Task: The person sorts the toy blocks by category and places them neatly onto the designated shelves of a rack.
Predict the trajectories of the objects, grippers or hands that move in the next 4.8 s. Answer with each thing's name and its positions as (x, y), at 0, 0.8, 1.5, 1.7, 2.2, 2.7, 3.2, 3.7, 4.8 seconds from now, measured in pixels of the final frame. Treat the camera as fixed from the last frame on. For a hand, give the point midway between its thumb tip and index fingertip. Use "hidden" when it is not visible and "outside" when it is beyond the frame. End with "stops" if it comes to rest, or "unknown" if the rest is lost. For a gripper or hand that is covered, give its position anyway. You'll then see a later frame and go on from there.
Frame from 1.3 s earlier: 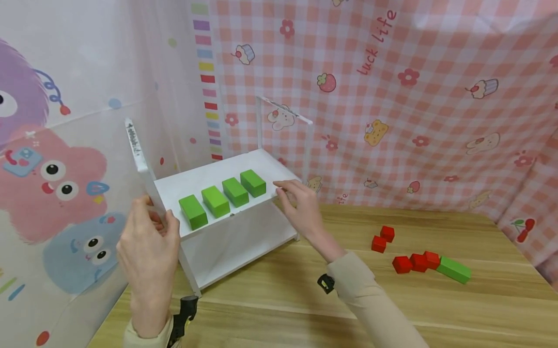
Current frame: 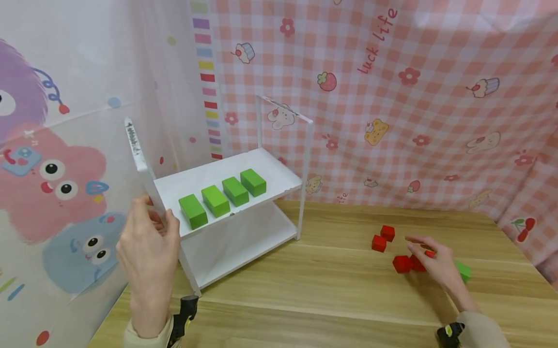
green rectangular block: (464, 272) (454, 267) (453, 267) (454, 267) (450, 254) (429, 235) (401, 222) (372, 213) (296, 188)
right hand: (400, 238) (438, 257) (443, 261) (443, 261) (440, 250) (421, 233) (396, 223) (367, 215) (294, 190)

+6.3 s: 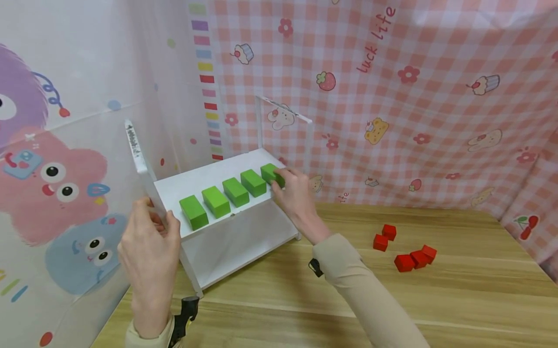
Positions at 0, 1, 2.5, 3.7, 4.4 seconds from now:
red cube: (380, 243) (380, 243) (380, 243) (371, 241) (329, 236)
right hand: (273, 176) (289, 183) (373, 235) (367, 237) (325, 235)

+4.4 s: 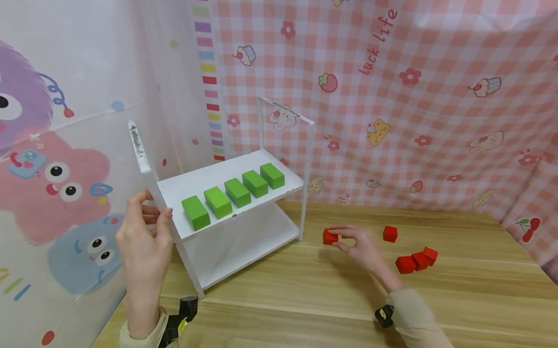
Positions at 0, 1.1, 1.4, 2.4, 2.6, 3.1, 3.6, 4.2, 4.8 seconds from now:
red cube: (330, 237) (277, 261) (278, 260) (241, 256) (228, 256) (217, 263) stops
right hand: (327, 236) (268, 254) (273, 259) (242, 253) (230, 254) (219, 258) (228, 256) (293, 236) (371, 220)

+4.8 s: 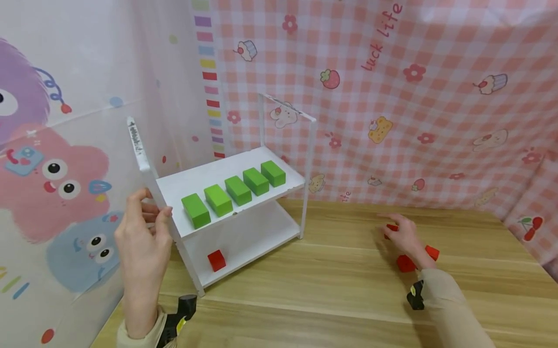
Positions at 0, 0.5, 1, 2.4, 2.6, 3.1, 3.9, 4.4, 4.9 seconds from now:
red cube: (391, 229) (391, 231) (387, 231) (329, 230) (314, 234) (275, 241) (238, 249) stops
right hand: (372, 219) (385, 228) (382, 226) (325, 229) (312, 233) (274, 239) (239, 245) (237, 246) (245, 242)

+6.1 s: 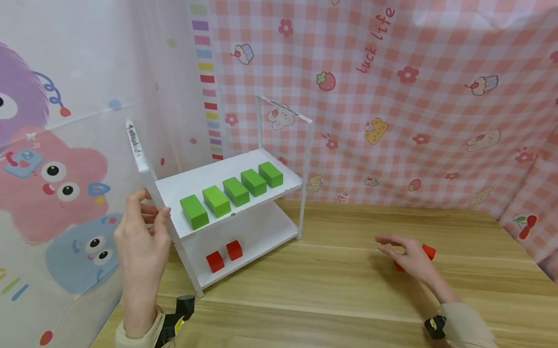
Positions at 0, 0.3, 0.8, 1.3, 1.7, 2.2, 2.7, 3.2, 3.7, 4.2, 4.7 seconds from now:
red cube: (398, 266) (398, 266) (402, 262) (398, 257) (380, 250) (353, 241) (321, 241) (300, 241) (278, 239) (258, 241) (251, 242)
right hand: (371, 239) (388, 245) (391, 256) (389, 251) (374, 246) (347, 239) (317, 239) (297, 238) (276, 238) (256, 240) (249, 241)

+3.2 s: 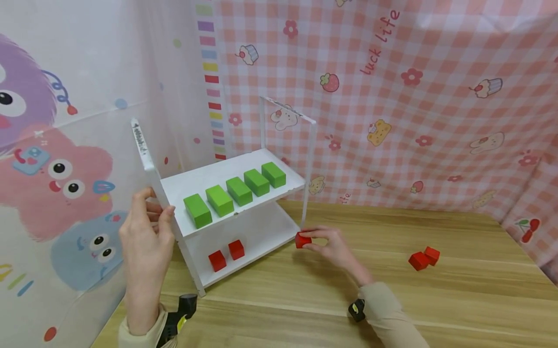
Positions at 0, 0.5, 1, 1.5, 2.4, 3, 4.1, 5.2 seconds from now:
red cube: (303, 241) (280, 239) (261, 241) (253, 242) stops
red cube: (418, 261) (418, 261) (418, 261) (418, 261) (418, 261) (418, 261) (419, 262) (396, 247)
right hand: (299, 239) (278, 238) (259, 240) (251, 241) (277, 238) (353, 241) (410, 257) (390, 245)

